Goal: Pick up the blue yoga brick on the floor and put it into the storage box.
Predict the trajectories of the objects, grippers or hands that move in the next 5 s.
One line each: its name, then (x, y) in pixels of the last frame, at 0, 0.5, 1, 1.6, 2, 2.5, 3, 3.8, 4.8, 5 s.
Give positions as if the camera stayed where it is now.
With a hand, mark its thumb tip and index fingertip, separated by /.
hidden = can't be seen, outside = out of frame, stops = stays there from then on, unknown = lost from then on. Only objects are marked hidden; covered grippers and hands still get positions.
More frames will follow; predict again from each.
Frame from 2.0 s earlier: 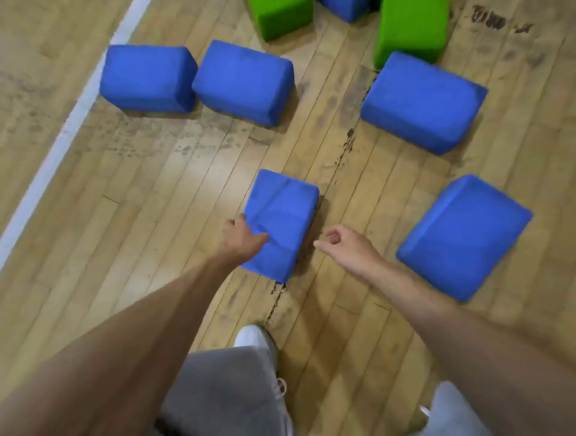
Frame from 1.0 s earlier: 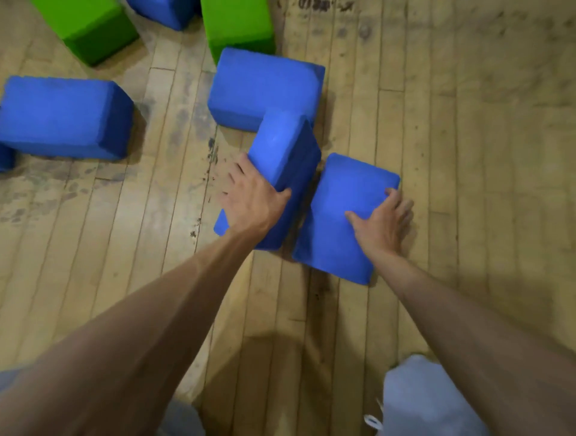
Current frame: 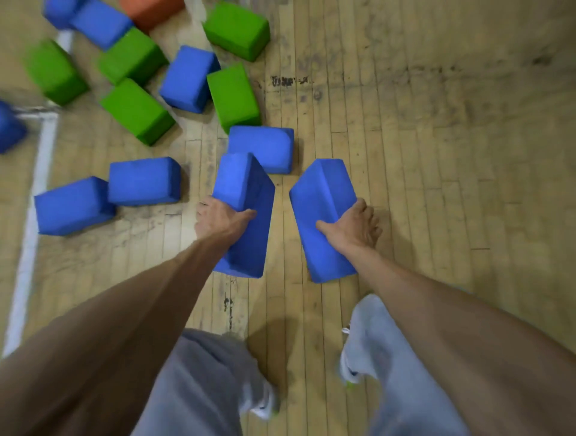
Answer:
blue yoga brick: (245, 214) hidden hidden hidden hidden hidden outside outside hidden hidden
blue yoga brick: (326, 218) hidden hidden hidden hidden hidden outside outside hidden hidden

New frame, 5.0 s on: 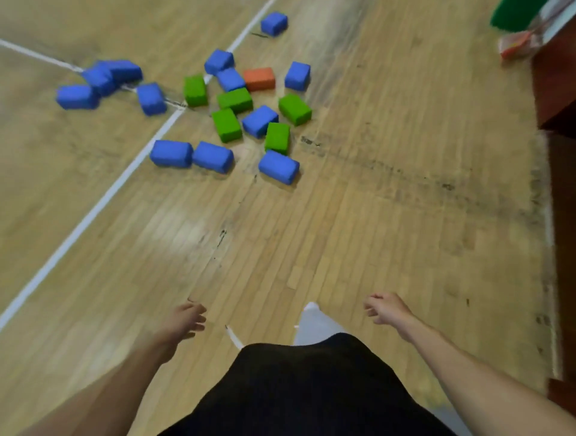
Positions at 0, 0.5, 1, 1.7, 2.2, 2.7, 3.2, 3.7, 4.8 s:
blue yoga brick: (171, 154) (171, 154) (171, 154) (171, 154) (164, 153) (168, 170) (170, 170) (166, 153) (116, 37)
blue yoga brick: (213, 156) (213, 156) (213, 156) (213, 156) (207, 159) (216, 171) (214, 164) (206, 150) (153, 88)
left hand: (203, 307)/(205, 314) (155, 199)/(159, 207) (138, 117)/(142, 125) (141, 67)/(145, 71) (171, 132)/(175, 131) (176, 154)/(180, 149) (178, 153)/(179, 151) (173, 135)/(162, 131) (112, 6)/(118, 0)
right hand: (366, 302)/(363, 307) (268, 191)/(266, 195) (234, 120)/(234, 125) (180, 72)/(179, 72) (193, 134)/(198, 132) (190, 149)/(201, 150) (189, 146)/(202, 144) (190, 136)/(200, 129) (122, 39)/(159, 40)

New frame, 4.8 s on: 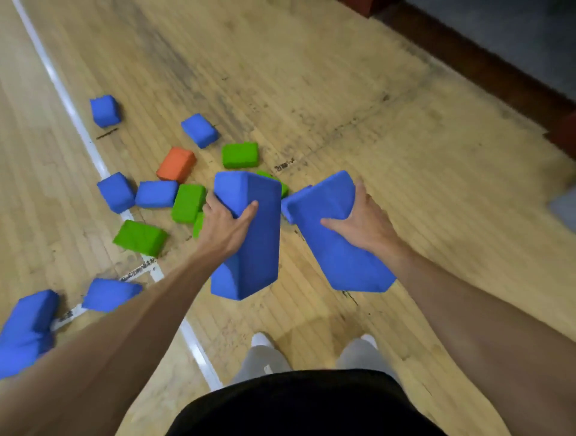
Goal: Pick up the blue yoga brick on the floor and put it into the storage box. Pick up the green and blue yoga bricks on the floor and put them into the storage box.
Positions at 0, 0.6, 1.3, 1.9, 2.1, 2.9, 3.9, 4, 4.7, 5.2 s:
blue yoga brick: (247, 234) outside outside outside outside outside outside outside outside hidden
blue yoga brick: (340, 234) outside outside outside outside outside outside outside outside hidden
left hand: (256, 202)/(217, 194) outside outside outside outside outside outside outside outside (531, 218)/(527, 221)
right hand: (322, 219)/(359, 176) outside outside outside outside outside outside outside outside (571, 162)/(565, 167)

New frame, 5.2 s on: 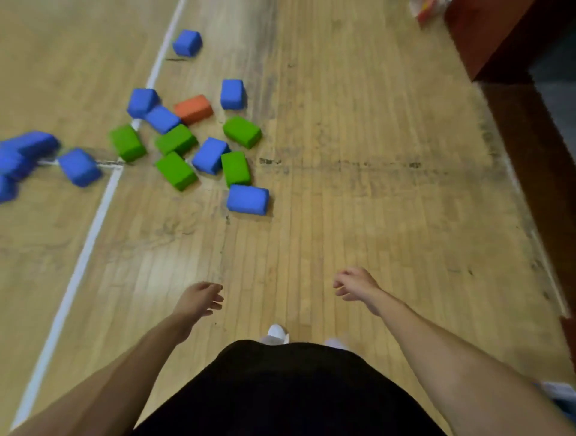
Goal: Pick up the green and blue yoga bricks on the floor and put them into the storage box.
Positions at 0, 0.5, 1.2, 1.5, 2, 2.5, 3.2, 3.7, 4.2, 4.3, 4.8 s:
blue yoga brick: (248, 200) (248, 200) (248, 200) (248, 200) (244, 202) (249, 202) (247, 189) (217, 133) (239, 176) (255, 204) (394, 413)
green yoga brick: (236, 168) (236, 168) (236, 168) (236, 168) (236, 168) (231, 167) (225, 150) (188, 89) (199, 122) (221, 141) (378, 296)
left hand: (217, 285)/(223, 289) (140, 220)/(148, 226) (165, 113)/(171, 117) (193, 140)/(198, 143) (223, 173)/(225, 174) (230, 174)/(226, 172) (226, 153)/(212, 155) (176, 93)/(164, 80) (181, 122)/(178, 96) (203, 144)/(201, 115) (360, 304)/(374, 263)
right hand: (337, 276)/(333, 279) (257, 201)/(257, 205) (205, 113)/(204, 116) (215, 146)/(217, 146) (232, 191)/(237, 185) (239, 190)/(248, 190) (240, 180)/(256, 176) (205, 111)/(235, 118) (227, 152)/(261, 171) (243, 182)/(279, 205) (397, 401)/outside

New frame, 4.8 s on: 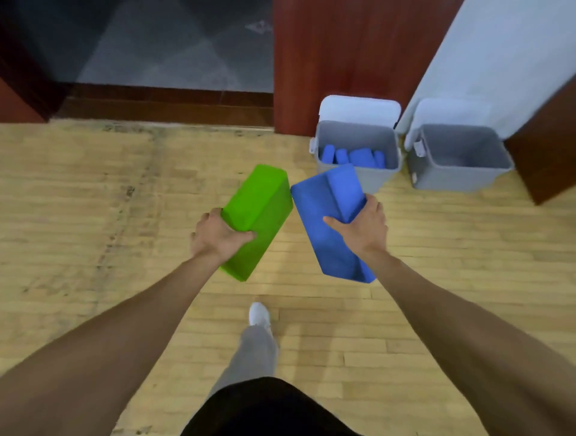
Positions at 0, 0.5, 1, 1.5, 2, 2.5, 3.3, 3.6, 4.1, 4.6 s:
blue yoga brick: (334, 223) (370, 132) (424, 101) (419, 99) (379, 137) (377, 140) (377, 140) hidden hidden hidden
green yoga brick: (256, 220) (312, 126) (372, 85) (377, 82) (358, 129) (363, 132) (363, 132) hidden hidden hidden
left hand: (260, 232)/(228, 219) (315, 128)/(291, 124) (376, 84)/(355, 78) (379, 80)/(361, 75) (358, 126)/(348, 128) (367, 97)/(365, 101) (316, 136)/(318, 136) (295, 251)/(298, 250) (256, 430)/(262, 419) outside
right hand: (325, 217)/(364, 197) (364, 123)/(395, 119) (420, 90)/(445, 94) (423, 87)/(435, 102) (386, 129)/(394, 141) (393, 96)/(397, 98) (341, 103)/(342, 108) (300, 161)/(306, 163) (200, 280)/(206, 278) (31, 414)/(43, 409)

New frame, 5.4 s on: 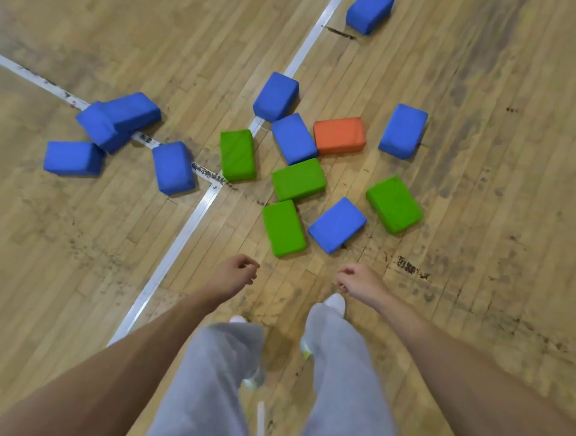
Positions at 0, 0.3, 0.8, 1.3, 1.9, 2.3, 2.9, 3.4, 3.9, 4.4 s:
green yoga brick: (284, 227) (284, 227) (282, 224) (287, 223) (274, 225) (262, 199) (218, 365) outside outside hidden
blue yoga brick: (337, 225) (337, 225) (337, 225) (338, 225) (319, 225) (342, 224) outside outside outside hidden
left hand: (253, 268)/(261, 270) (275, 234)/(277, 233) (278, 219)/(266, 218) (289, 217)/(270, 212) (281, 223)/(261, 216) (273, 201)/(239, 170) (212, 393)/(213, 311) outside outside unknown
right hand: (337, 280)/(332, 283) (299, 236)/(299, 233) (289, 223)/(297, 221) (330, 233)/(349, 242) (309, 234)/(333, 238) (328, 250)/(374, 241) outside outside unknown

